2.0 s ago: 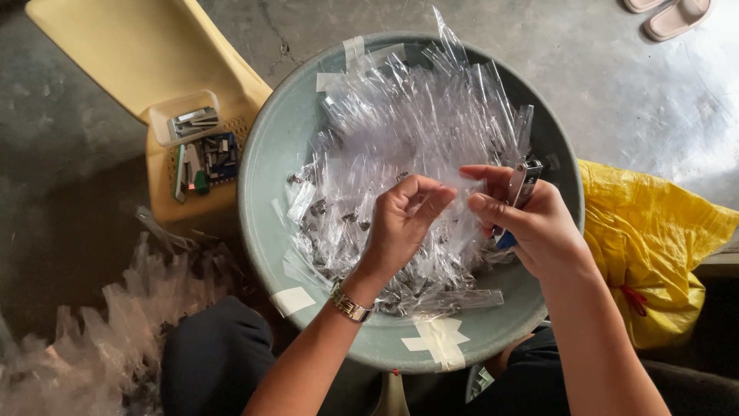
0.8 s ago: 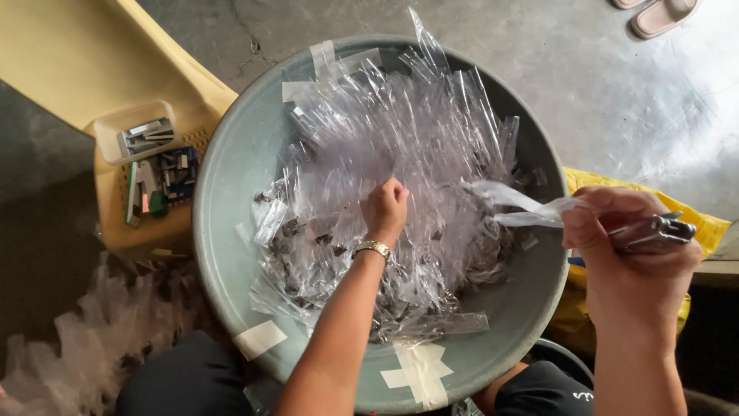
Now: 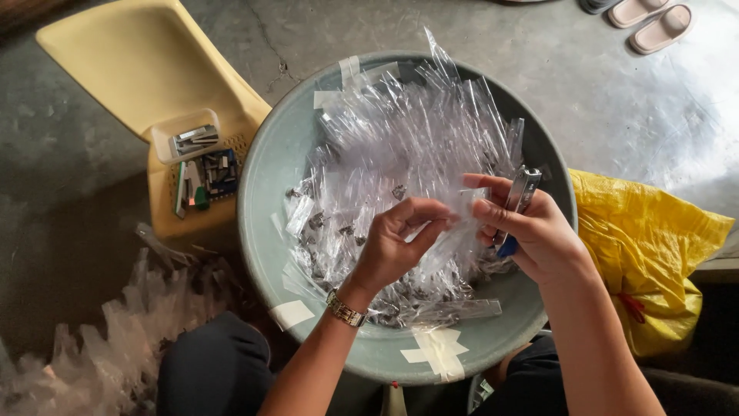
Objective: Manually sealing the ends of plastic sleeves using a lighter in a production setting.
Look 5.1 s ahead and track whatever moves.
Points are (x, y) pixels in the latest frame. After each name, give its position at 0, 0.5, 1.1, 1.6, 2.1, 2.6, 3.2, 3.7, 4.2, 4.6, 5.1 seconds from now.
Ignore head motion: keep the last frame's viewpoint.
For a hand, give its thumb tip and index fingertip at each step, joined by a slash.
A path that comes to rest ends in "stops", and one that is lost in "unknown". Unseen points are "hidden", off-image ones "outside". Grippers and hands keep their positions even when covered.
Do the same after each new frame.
blue and silver stapler: (517, 206) (525, 198) (491, 194) (547, 185) (494, 197) (544, 189) (528, 184) (525, 184) (494, 202) (500, 198) (503, 194)
bundle of clear plastic sleeves: (462, 229) (460, 229) (451, 252) (89, 227) (139, 279) hidden hidden hidden hidden hidden hidden
bundle of clear plastic sleeves: hidden hidden hidden hidden hidden (490, 202) (453, 213) (469, 212) (454, 217) (448, 213) (448, 201)
left hand: (450, 225)/(451, 210) (459, 226)/(468, 248) (466, 242)/(470, 260) (110, 271)/(110, 292) (151, 295)/(134, 286) (349, 180)/(347, 167) (392, 148)/(390, 148) (458, 205)/(453, 190) (433, 172)/(426, 161) (399, 163)/(404, 155) (438, 186)/(432, 164)
right hand: (472, 206)/(468, 184) (470, 199)/(481, 187) (484, 152)/(477, 199) (514, 181)/(518, 180) (476, 204)/(480, 203) (508, 188)/(507, 190) (481, 181)/(479, 179) (483, 175)/(485, 172) (454, 216)/(455, 190) (457, 200)/(462, 195) (457, 191)/(462, 177)

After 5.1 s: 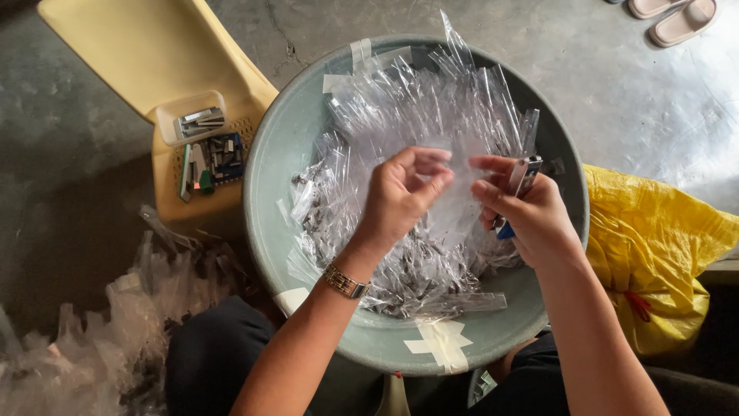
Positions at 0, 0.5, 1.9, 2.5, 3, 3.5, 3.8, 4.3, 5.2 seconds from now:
blue and silver stapler: (520, 191) (533, 188) (614, 176) (607, 191) (571, 188) (537, 195) (538, 189) (530, 186) (555, 172)
bundle of clear plastic sleeves: (462, 196) (466, 203) (509, 209) (507, 190) (495, 211) (474, 216) (470, 233) (466, 222) (139, 158)
left hand: (454, 181)/(448, 158) (464, 198)/(463, 172) (453, 243)/(446, 245) (381, 177)/(385, 165) (395, 175)/(393, 179) (458, 226)/(464, 205) (476, 211)/(484, 234) (467, 212)/(470, 241) (170, 227)/(173, 230)
right hand: (472, 186)/(477, 171) (482, 182)/(486, 174) (571, 166)/(575, 177) (547, 189)/(551, 185) (520, 191)/(526, 184) (486, 196)/(489, 188) (482, 188)/(491, 185) (506, 151)/(507, 141) (525, 169)/(527, 170)

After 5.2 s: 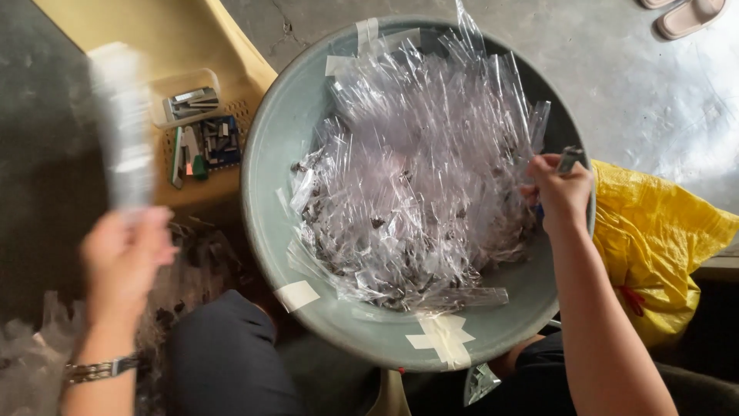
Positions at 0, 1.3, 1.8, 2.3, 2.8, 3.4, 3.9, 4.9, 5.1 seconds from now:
blue and silver stapler: (563, 166) (582, 175) (536, 186) (558, 183) (605, 183) (611, 183) (534, 195) (693, 175) (699, 175)
bundle of clear plastic sleeves: hidden (502, 182) (476, 200) (495, 205) (506, 230) (511, 181) (478, 218) (565, 165) (567, 174)
left hand: (160, 214)/(164, 216) (399, 150)/(396, 155) (456, 200)/(454, 153) (472, 234)/(496, 186) (452, 285)/(466, 268) (373, 173)/(367, 191) (445, 180)/(436, 170) (414, 138)/(418, 137) (427, 122)/(431, 119)
right hand: (532, 162)/(534, 163) (534, 170)/(529, 165) (499, 177)/(489, 169) (512, 178)/(508, 153) (540, 192)/(549, 177) (545, 183)/(557, 179) (486, 196)/(490, 165) (629, 164)/(641, 157) (637, 163)/(651, 155)

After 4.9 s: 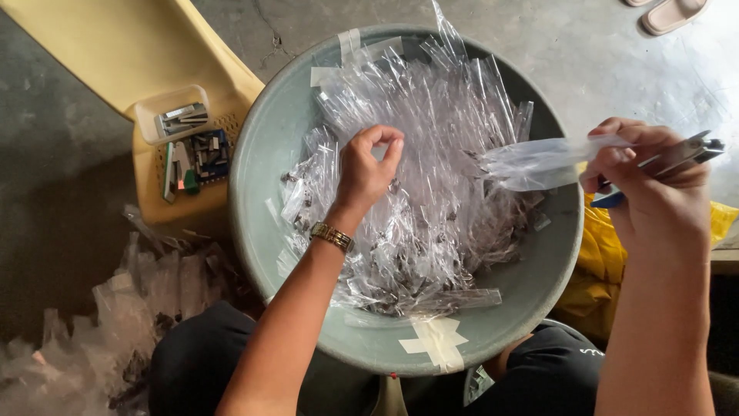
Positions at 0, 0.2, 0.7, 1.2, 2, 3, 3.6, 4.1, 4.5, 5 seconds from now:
blue and silver stapler: (664, 165) (670, 166) (555, 190) (564, 174) (499, 180) (445, 187) (552, 195) (513, 190) (558, 181) (537, 197)
bundle of clear plastic sleeves: (543, 162) (545, 170) (479, 210) (471, 208) (426, 250) hidden hidden hidden hidden hidden
bundle of clear plastic sleeves: hidden hidden hidden hidden hidden hidden (478, 202) (457, 195) (478, 201) (468, 213)
left hand: (398, 142)/(401, 141) (407, 126)/(410, 123) (468, 187)/(467, 182) (472, 208)/(479, 239) (407, 291)/(396, 309) (246, 185)/(236, 162) (369, 142)/(369, 140) (427, 162)/(424, 147) (427, 179)/(431, 176) (446, 201)/(453, 196)
right hand: (603, 157)/(614, 150) (611, 156)/(623, 148) (499, 196)/(493, 165) (525, 143)/(522, 125) (493, 138)/(484, 182) (417, 196)/(418, 187) (503, 187)/(501, 185) (474, 180)/(468, 162) (522, 161)/(524, 167) (488, 204)/(480, 177)

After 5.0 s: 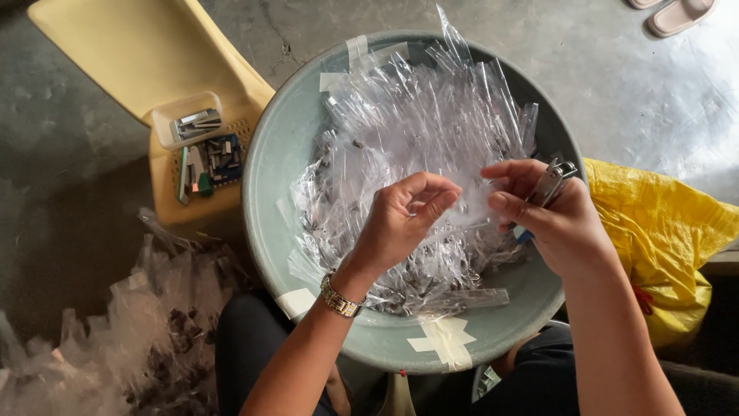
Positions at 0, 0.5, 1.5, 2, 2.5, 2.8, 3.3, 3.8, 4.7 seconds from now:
blue and silver stapler: (543, 194) (604, 196) (584, 204) (565, 202) (515, 202) (542, 196) (543, 189) (497, 190) (403, 218)
bundle of clear plastic sleeves: (476, 210) (506, 232) (495, 205) (489, 215) (453, 221) (471, 230) (468, 218) (454, 230) (145, 319)
left hand: (454, 199)/(460, 195) (487, 285)/(470, 290) (374, 169)/(377, 170) (383, 206)/(377, 214) (440, 217)/(438, 215) (443, 232)/(448, 254) (467, 225)/(472, 255) (457, 235)/(458, 253) (164, 341)/(138, 352)
right hand: (495, 202)/(487, 176) (542, 198)/(551, 183) (524, 200)/(530, 199) (514, 197)/(522, 191) (463, 208)/(466, 197) (493, 202)/(490, 169) (493, 179)/(496, 163) (499, 147)/(474, 188) (391, 220)/(408, 232)

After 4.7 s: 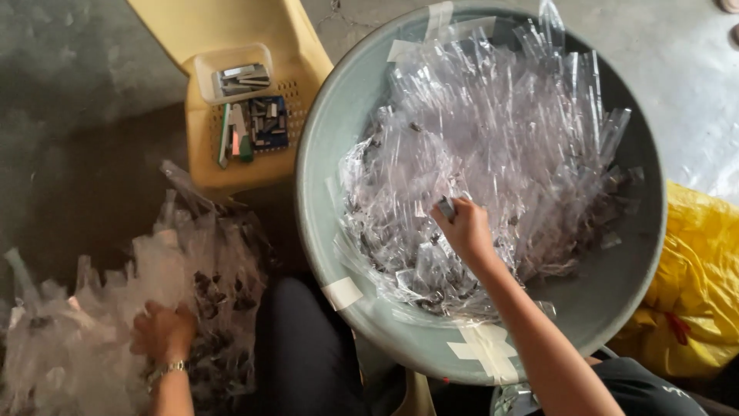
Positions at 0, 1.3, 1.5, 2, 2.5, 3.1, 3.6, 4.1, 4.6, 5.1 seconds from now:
blue and silver stapler: (447, 210) (580, 206) (600, 200) (598, 209) (690, 235) (656, 225) (605, 215) (608, 219) (632, 229) (634, 223)
bundle of clear plastic sleeves: hidden (517, 210) (534, 202) (529, 221) (573, 249) (556, 230) (532, 233) (537, 235) (542, 239) (555, 242)
left hand: (180, 303)/(153, 310) (485, 193)/(491, 165) (494, 225)/(515, 193) (505, 234)/(533, 213) (432, 206)/(438, 189) (397, 155)/(403, 153) (485, 208)/(514, 176) (518, 235)/(547, 240) (511, 203)/(490, 160) (536, 256)/(539, 170)
right hand: (433, 211)/(450, 226) (538, 198)/(533, 174) (558, 185)/(550, 167) (549, 205)/(538, 179) (606, 225)/(615, 231) (586, 216)/(591, 214) (555, 216)/(543, 186) (552, 220)/(545, 196) (563, 233)/(565, 216) (575, 223)/(563, 194)

